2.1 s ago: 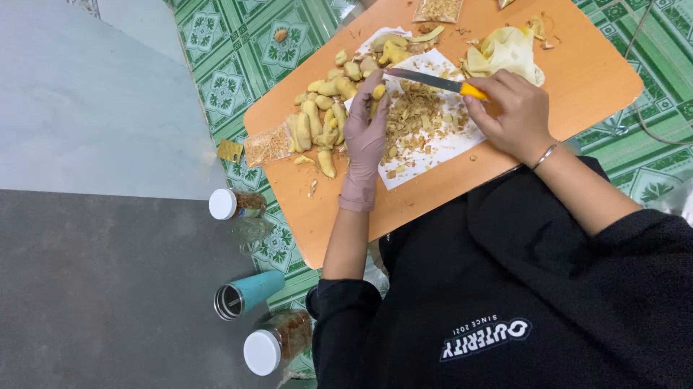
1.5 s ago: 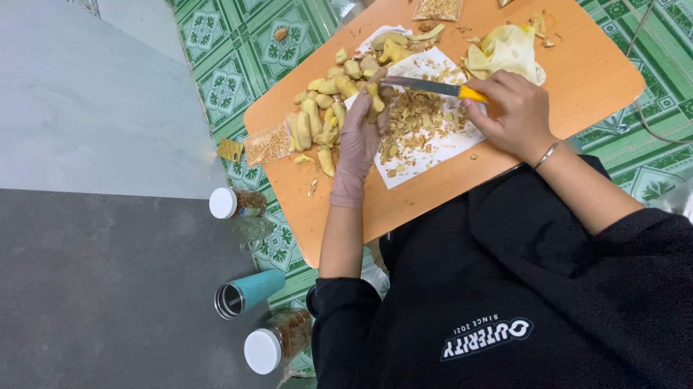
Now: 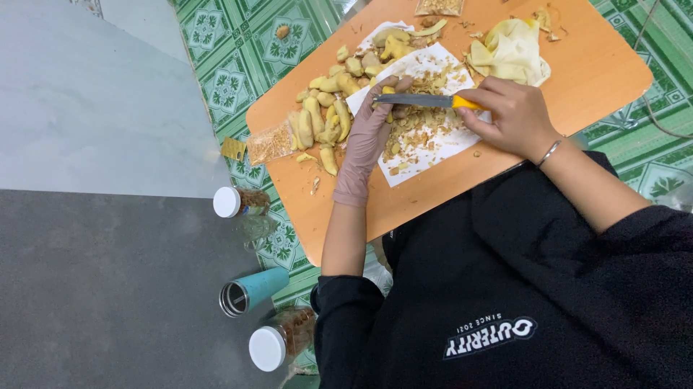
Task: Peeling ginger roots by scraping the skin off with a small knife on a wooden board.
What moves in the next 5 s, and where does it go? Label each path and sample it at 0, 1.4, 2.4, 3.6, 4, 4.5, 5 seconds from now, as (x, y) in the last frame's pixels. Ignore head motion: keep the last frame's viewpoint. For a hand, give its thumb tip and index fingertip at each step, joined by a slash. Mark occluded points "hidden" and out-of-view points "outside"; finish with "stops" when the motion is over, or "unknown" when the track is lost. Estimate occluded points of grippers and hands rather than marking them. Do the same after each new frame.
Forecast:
partly peeled ginger piece: (389, 102) (384, 110) (390, 99) (406, 99) (403, 100) (414, 103) (413, 100)
left hand: (387, 98)/(393, 77) (375, 107)/(396, 87) (383, 105)/(389, 77) (400, 109)/(406, 77) (395, 110)/(401, 80) (405, 114)/(412, 83) (399, 111)/(403, 83)

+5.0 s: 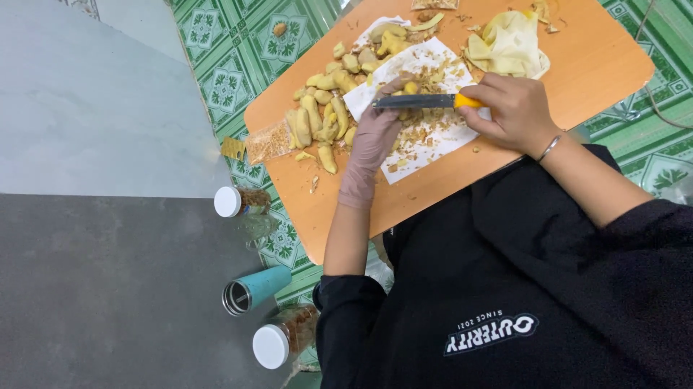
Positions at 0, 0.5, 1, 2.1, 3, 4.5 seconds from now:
small knife with yellow handle: (433, 100) (434, 100) (434, 89) (431, 94) (438, 77) (435, 104)
partly peeled ginger piece: (409, 96) (401, 100) (390, 96) (391, 92) (382, 98) (395, 106)
left hand: (395, 108)/(400, 79) (391, 108)/(395, 82) (390, 106)/(387, 88) (388, 102)/(385, 80) (376, 95)/(378, 81) (400, 116)/(395, 84)
right hand: (462, 107)/(461, 95) (465, 103)/(468, 93) (465, 96)/(470, 87) (461, 99)/(466, 90) (465, 89)/(470, 77) (463, 106)/(469, 98)

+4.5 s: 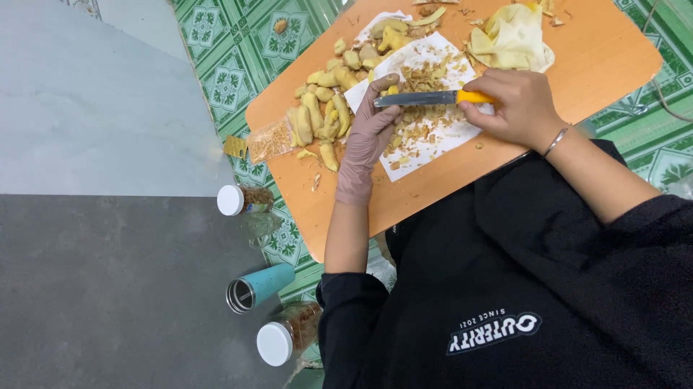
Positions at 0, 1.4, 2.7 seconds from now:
small knife with yellow handle: (435, 98) (438, 95) (450, 60)
partly peeled ginger piece: (394, 102) (398, 105) (364, 88)
left hand: (400, 111)/(394, 79) (402, 105)/(404, 82) (369, 89)/(363, 71)
right hand: (464, 101)/(471, 91) (464, 102)/(472, 93) (474, 79)/(486, 63)

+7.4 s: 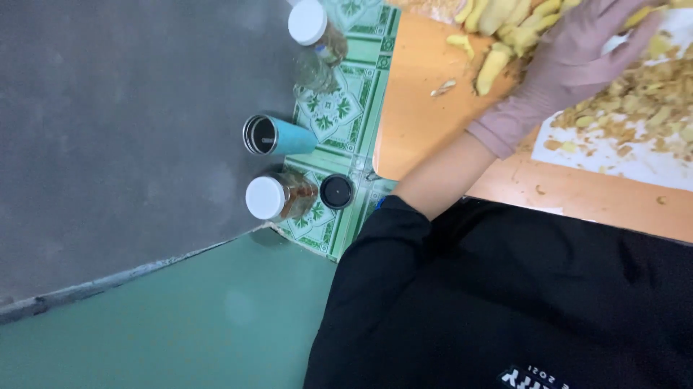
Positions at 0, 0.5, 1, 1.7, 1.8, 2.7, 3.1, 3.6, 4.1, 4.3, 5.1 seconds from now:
small knife with yellow handle: hidden (572, 106) (572, 106) (513, 110) (507, 114) (471, 139) (476, 140) (481, 146) (482, 145) stops
partly peeled ginger piece: (639, 17) (497, 77) (394, 120) (404, 103) (415, 109) (421, 132) (434, 131) (429, 121) stops
left hand: (653, 26)/outside (459, 80)/(461, 59) (405, 114)/(403, 95) (407, 124)/(402, 84) (417, 121)/(405, 84) (437, 153)/(426, 99) (438, 153)/(427, 97) (438, 157)/(432, 97) (439, 154)/(436, 100) (438, 152)/(438, 104) (433, 153)/(431, 98)

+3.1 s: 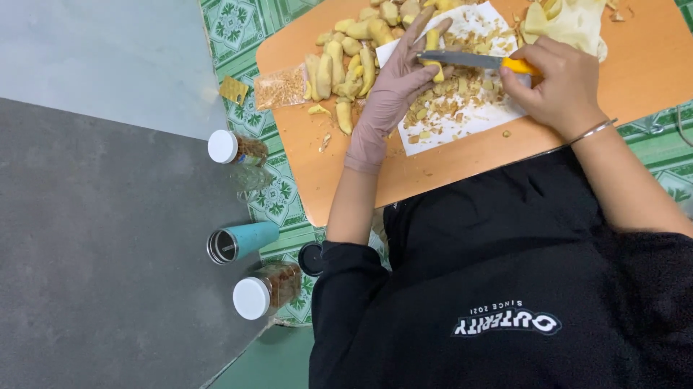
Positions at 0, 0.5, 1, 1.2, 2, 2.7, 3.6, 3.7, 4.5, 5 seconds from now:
small knife with yellow handle: (482, 62) (488, 69) (489, 67) (488, 65) (491, 63) (489, 65) (494, 54) (493, 54) (488, 65) (490, 62)
left hand: (438, 77)/(425, 10) (438, 83)/(430, 8) (439, 78)/(435, 11) (438, 76)/(438, 15) (433, 79)/(430, 11) (438, 73)/(437, 15) (436, 68)/(430, 11) (436, 68)/(427, 10) (444, 74)/(446, 24) (440, 69)/(449, 34)

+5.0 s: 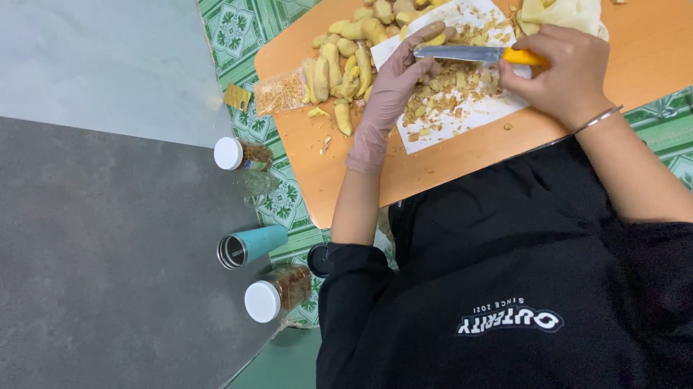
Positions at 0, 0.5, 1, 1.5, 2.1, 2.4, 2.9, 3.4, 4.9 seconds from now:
small knife with yellow handle: (483, 53) (483, 55) (484, 57) (483, 54) (489, 42) (486, 49) (486, 48) (486, 49) (489, 38)
left hand: (430, 64)/(437, 27) (431, 65)/(438, 35) (434, 71)/(434, 24) (429, 62)/(435, 35) (426, 64)/(406, 9) (423, 63)/(417, 17) (423, 66)/(424, 24) (425, 62)/(425, 27) (427, 65)/(420, 14)
right hand: (505, 61)/(518, 48) (504, 61)/(519, 47) (504, 62)/(518, 52) (504, 60)/(518, 50) (509, 50)/(523, 40) (507, 58)/(521, 48) (507, 56)/(520, 46) (507, 57)/(520, 47) (510, 47)/(525, 38)

